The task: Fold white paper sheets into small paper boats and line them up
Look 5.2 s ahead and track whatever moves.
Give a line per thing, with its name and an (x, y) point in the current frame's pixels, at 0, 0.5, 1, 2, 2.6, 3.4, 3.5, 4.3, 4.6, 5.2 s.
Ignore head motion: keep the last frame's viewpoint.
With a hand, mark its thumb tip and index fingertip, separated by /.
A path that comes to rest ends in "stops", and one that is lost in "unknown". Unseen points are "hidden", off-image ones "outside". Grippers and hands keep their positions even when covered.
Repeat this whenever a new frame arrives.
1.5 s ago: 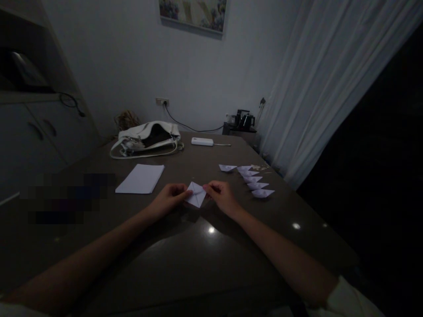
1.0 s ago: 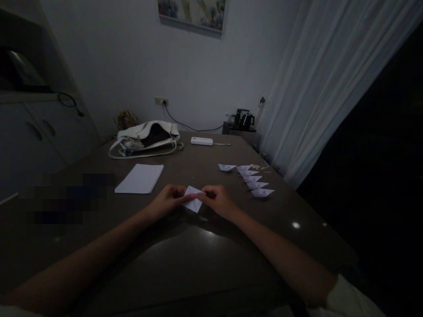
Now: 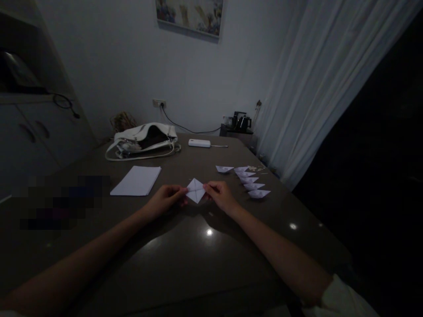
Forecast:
folded white paper: (196, 190) (188, 180) (196, 189) (194, 187) (194, 187) (195, 189) (195, 189) (195, 190) (195, 190) (192, 196)
left hand: (191, 190)/(188, 200) (182, 182)/(181, 188) (189, 190)/(186, 198) (186, 187)/(184, 195) (186, 188)/(184, 195) (188, 188)/(186, 195) (188, 188)/(187, 196) (188, 189)/(187, 197) (188, 189)/(187, 197) (193, 202)/(192, 191)
right hand: (202, 184)/(205, 195) (216, 173)/(214, 184) (204, 183)/(206, 192) (204, 184)/(205, 190) (205, 184)/(205, 190) (200, 189)/(202, 180) (199, 191)/(199, 185) (199, 191)/(198, 189) (200, 191)/(198, 189) (197, 195)/(195, 194)

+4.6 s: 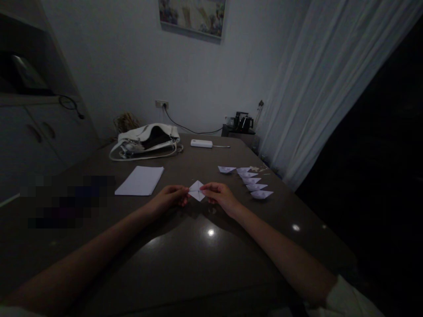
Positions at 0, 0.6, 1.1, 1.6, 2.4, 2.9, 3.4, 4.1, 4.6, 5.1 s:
folded white paper: (198, 190) (194, 196) (195, 196) (194, 197) (194, 197) (194, 196) (197, 198) (196, 197) (196, 200) (194, 201)
left hand: (191, 190)/(189, 198) (196, 202)/(195, 192) (197, 203)/(197, 185) (197, 204)/(201, 191) (197, 203)/(199, 191) (196, 202)/(199, 194) (196, 201)/(202, 198) (196, 198)/(192, 210) (197, 198)/(193, 211) (197, 198)/(189, 215)
right hand: (202, 192)/(200, 190) (200, 196)/(197, 195) (197, 203)/(195, 191) (198, 200)/(195, 189) (196, 202)/(190, 191) (197, 199)/(195, 193) (196, 199)/(193, 194) (199, 192)/(193, 195) (199, 192)/(194, 198) (199, 192)/(196, 201)

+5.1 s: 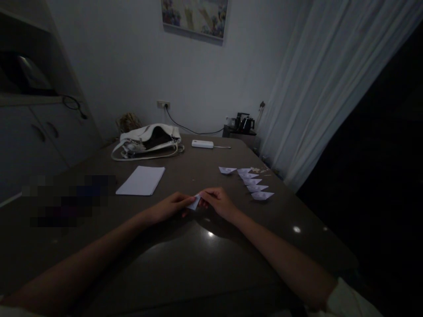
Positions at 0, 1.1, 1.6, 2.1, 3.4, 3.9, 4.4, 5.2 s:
folded white paper: (195, 202) (195, 193) (196, 191) (197, 191) (193, 199) stops
left hand: (198, 198)/(190, 215) (194, 189)/(192, 206) (195, 194)/(195, 207) (197, 198)/(195, 208) (198, 202)/(194, 216) (197, 203)/(188, 215) (196, 198)/(193, 215) (195, 197)/(194, 215)

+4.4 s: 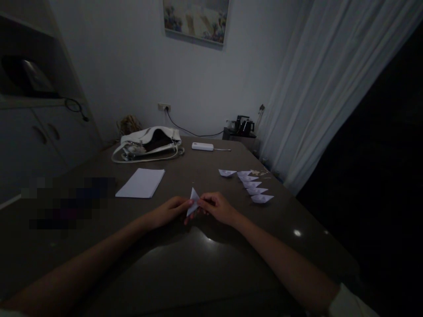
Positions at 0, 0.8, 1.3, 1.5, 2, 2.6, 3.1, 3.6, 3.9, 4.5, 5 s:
left hand: (195, 201)/(193, 218) (194, 200)/(193, 217) (196, 209)/(193, 224) (196, 208)/(194, 223) (195, 202)/(189, 219) (194, 195)/(187, 209) (194, 203)/(197, 190) (193, 201)/(196, 193) (192, 197)/(195, 194) (197, 202)/(195, 203) (195, 198)/(191, 203)
right hand: (197, 201)/(200, 210) (199, 198)/(199, 209) (195, 204)/(198, 213) (196, 203)/(198, 211) (195, 202)/(198, 209) (191, 210)/(195, 213) (196, 200)/(197, 205) (195, 203)/(193, 204) (197, 203)/(195, 201) (195, 208)/(198, 215) (201, 199)/(204, 209)

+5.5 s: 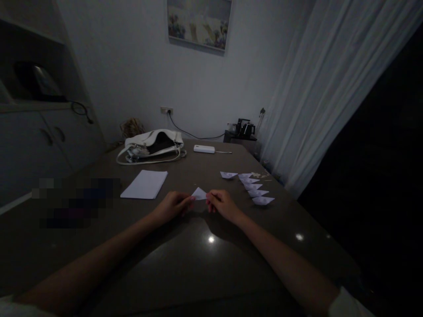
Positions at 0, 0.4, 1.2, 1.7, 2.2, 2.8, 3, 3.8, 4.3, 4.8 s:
folded white paper: (199, 195) (201, 192) (202, 190) (197, 195) (199, 206) (199, 203) (199, 204) (198, 210) stops
left hand: (196, 197)/(190, 210) (195, 196)/(187, 210) (195, 195)/(188, 207) (190, 196)/(185, 205) (198, 204)/(192, 211) (199, 205)/(200, 197) (199, 205)/(199, 200) (199, 208)/(200, 205) (198, 209)/(200, 203) (197, 210)/(196, 207)
right hand: (204, 194)/(207, 205) (207, 191)/(208, 202) (207, 189)/(209, 201) (202, 200)/(201, 194) (198, 212)/(196, 205) (198, 210)/(200, 198) (199, 210)/(201, 200) (197, 212)/(199, 206) stops

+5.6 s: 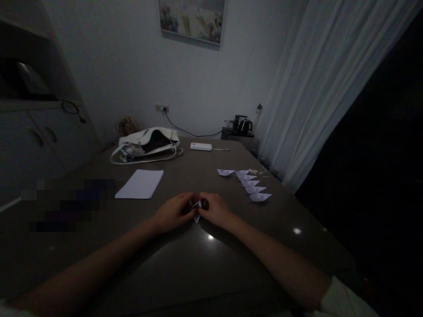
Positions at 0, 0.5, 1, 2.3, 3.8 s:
folded white paper: (197, 210) (194, 214) (193, 216) (192, 215) (193, 201)
left hand: (196, 211)/(198, 207) (193, 209)/(194, 206) (193, 218)/(191, 212) (195, 214)/(192, 211) (192, 196)/(190, 201)
right hand: (199, 209)/(199, 207) (196, 210)/(195, 207) (195, 217)/(196, 212) (194, 219)/(198, 214) (196, 206)/(199, 208)

